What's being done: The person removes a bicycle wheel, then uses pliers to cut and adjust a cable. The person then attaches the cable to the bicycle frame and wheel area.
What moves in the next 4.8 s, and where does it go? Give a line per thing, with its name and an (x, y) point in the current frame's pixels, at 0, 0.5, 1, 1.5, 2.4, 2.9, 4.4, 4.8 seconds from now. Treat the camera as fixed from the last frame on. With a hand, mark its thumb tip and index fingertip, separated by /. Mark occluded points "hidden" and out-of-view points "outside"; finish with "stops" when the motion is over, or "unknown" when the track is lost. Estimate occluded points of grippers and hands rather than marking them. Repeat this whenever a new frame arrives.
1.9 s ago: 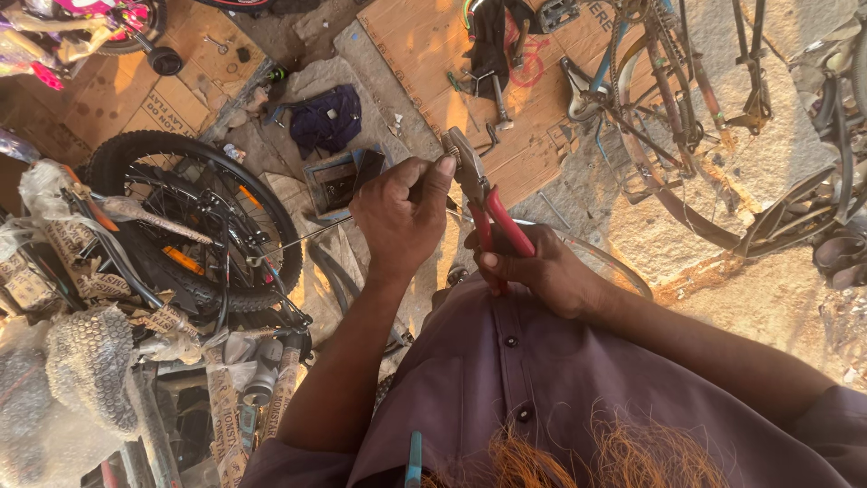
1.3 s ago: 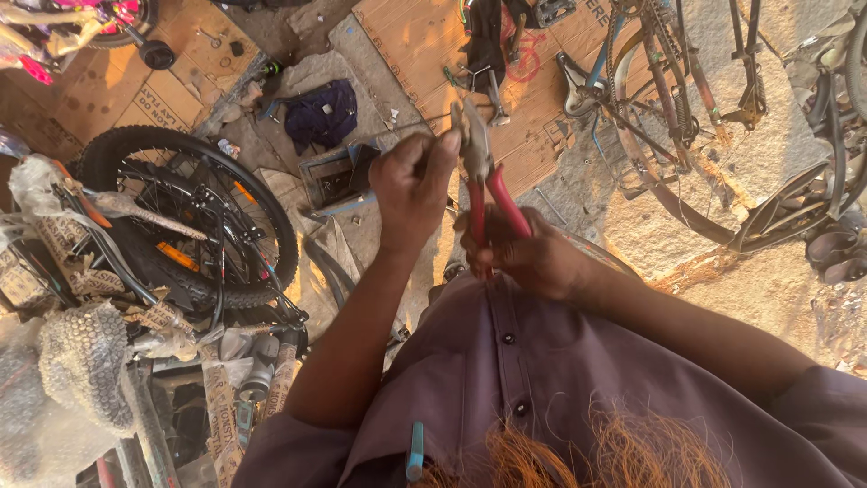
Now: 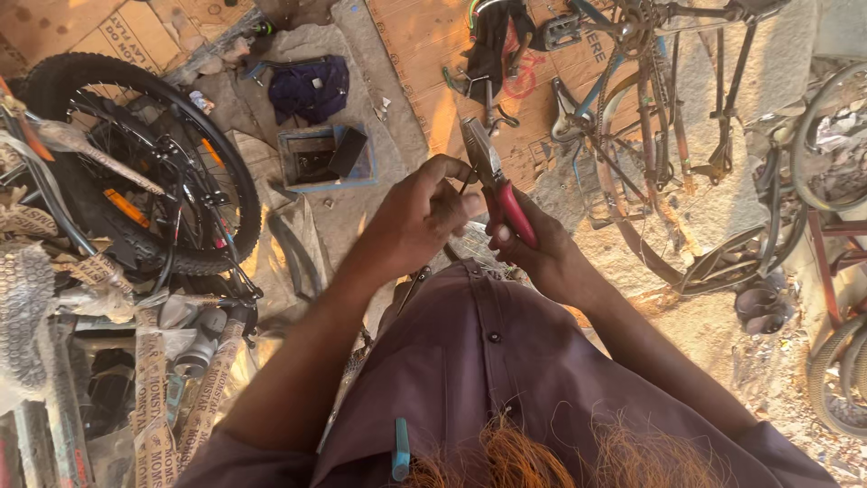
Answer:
red-handled pliers: (496, 183) (497, 201) (503, 210) (555, 158) (501, 173) (538, 163) (534, 148) (569, 141)
U-shaped black wire rod: (480, 149) (460, 160) (466, 152) outside (453, 91) (473, 93) outside (467, 57)
left hand: (472, 191)/(465, 176) (470, 179)/(457, 176) (482, 172)/(463, 174) (357, 84)/(388, 101) (399, 71)/(442, 76) (436, 100)/(452, 116) (428, 40)/(440, 61) (472, 93)/(497, 82)
right hand: (493, 232)/(489, 212) (498, 251)/(499, 268) (510, 281)/(483, 263) (520, 189)/(517, 179) (482, 192)/(480, 216) (525, 186)/(536, 199) (524, 159)/(520, 185) (548, 154)/(546, 143)

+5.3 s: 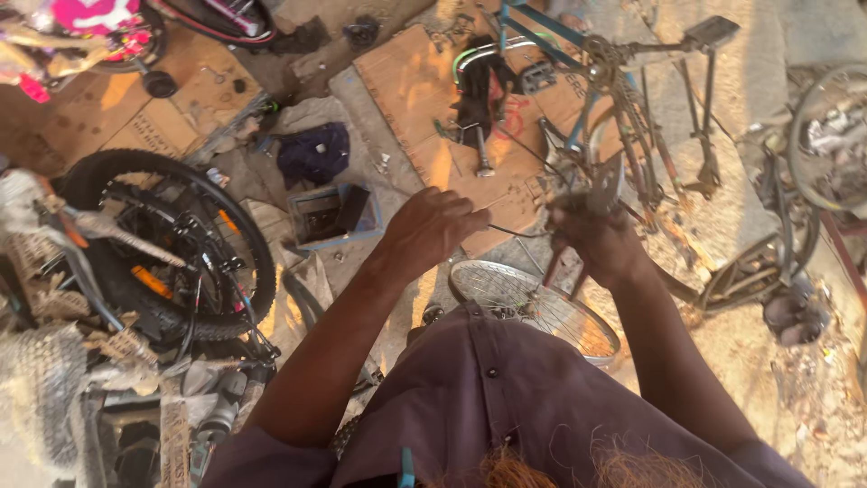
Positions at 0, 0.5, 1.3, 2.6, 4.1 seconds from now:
red-handled pliers: (592, 217) (602, 262) (550, 289) (537, 294) (545, 284)
U-shaped black wire rod: (539, 230) (573, 243) (490, 260) hidden (299, 204)
silver spoked bicycle wheel without tire: (532, 308) (532, 308) (532, 308) (524, 252) (547, 248)
left hand: (468, 222)/(479, 218) (406, 155)/(352, 111) (445, 192)/(456, 151) (334, 424)/(310, 420) (308, 243)/(283, 237)
right hand: (562, 212)/(556, 205) (578, 247)/(575, 237) (530, 266)/(526, 265) (535, 295)/(532, 287) (541, 251)/(541, 259)

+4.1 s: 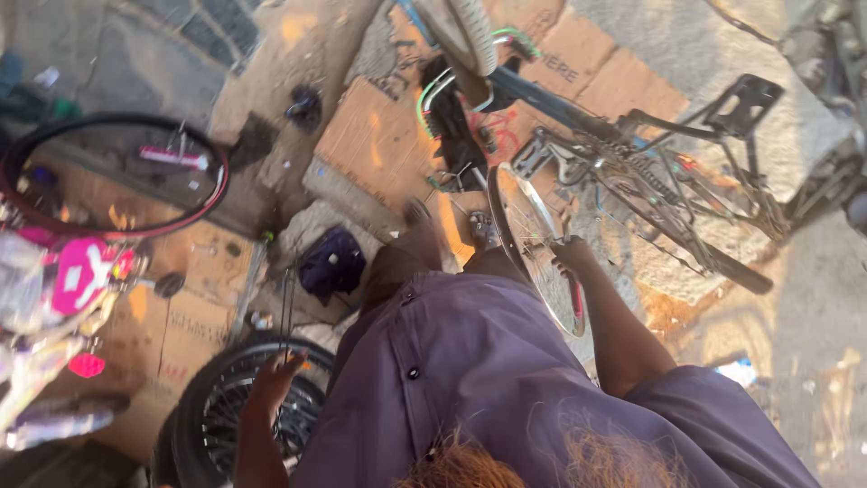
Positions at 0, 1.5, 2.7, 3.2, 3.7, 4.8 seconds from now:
red-handled pliers: (569, 275) (580, 216) (627, 94) (625, 100) (599, 113) (587, 125)
U-shaped black wire rod: (287, 319) (387, 19) (527, 105) (532, 100) (518, 102) (512, 70)
silver spoked bicycle wheel without tire: (538, 248) (544, 188) stops
left hand: (306, 353)/(290, 352) outside outside outside outside outside
right hand: (547, 243)/(553, 249) (566, 183)/(555, 187) (597, 63)/(592, 51) (589, 66)/(589, 50) (570, 85)/(569, 76) (581, 87)/(586, 68)

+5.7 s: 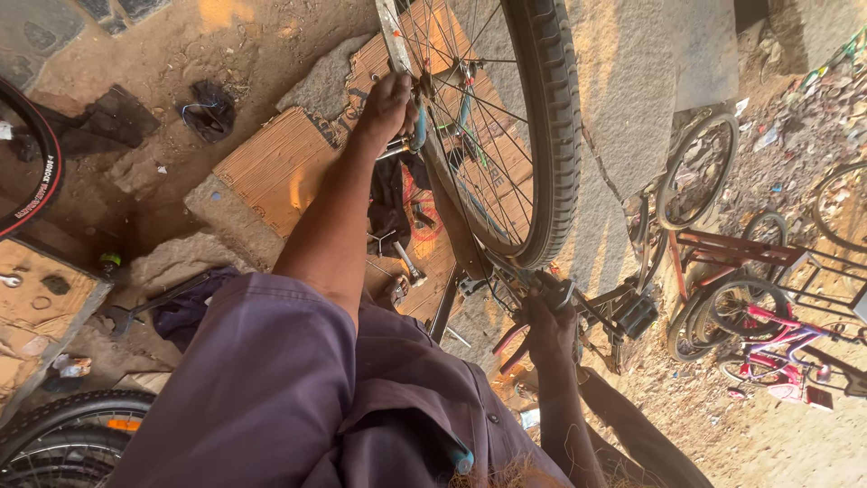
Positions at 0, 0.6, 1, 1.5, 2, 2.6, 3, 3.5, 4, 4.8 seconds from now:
red-handled pliers: (534, 323) (523, 322) (522, 322) (526, 320) (525, 316) (523, 309) (520, 308) (522, 307) (524, 304) (519, 309)
left hand: (411, 78)/(419, 88) (422, 85)/(425, 89) (420, 87)/(424, 95) (419, 85)/(422, 89) (415, 93)/(419, 98) (429, 101)/(431, 110) (412, 94)/(413, 93) (410, 100)/(414, 97) (408, 93)/(413, 96) (419, 85)/(414, 99)
right hand: (533, 291)/(537, 274) (526, 289)/(528, 273) (523, 288)/(519, 286) (526, 287)/(520, 287) (529, 279)/(528, 284) (528, 272)/(527, 275) stops

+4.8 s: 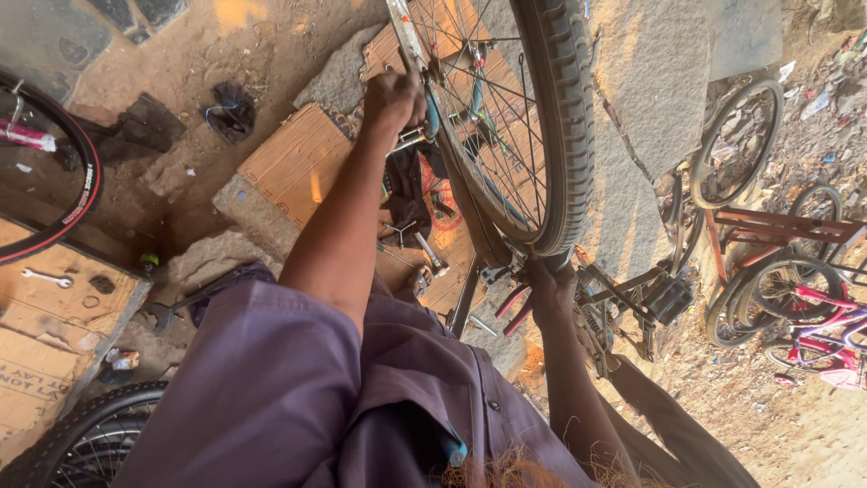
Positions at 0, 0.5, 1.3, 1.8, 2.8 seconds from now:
red-handled pliers: (528, 291) (521, 296) (515, 308) (509, 303) (492, 337)
U-shaped black wire rod: (501, 244) (499, 248) (503, 262) (495, 256) (479, 243)
left hand: (414, 66)/(411, 81) (417, 68)/(410, 71) (414, 82)/(415, 83) (410, 112)/(404, 87) (412, 218)/(407, 208)
right hand: (533, 252)/(530, 257) (526, 258)/(519, 263) (518, 268)/(514, 261) (509, 262)/(510, 258) (511, 294)/(501, 300)

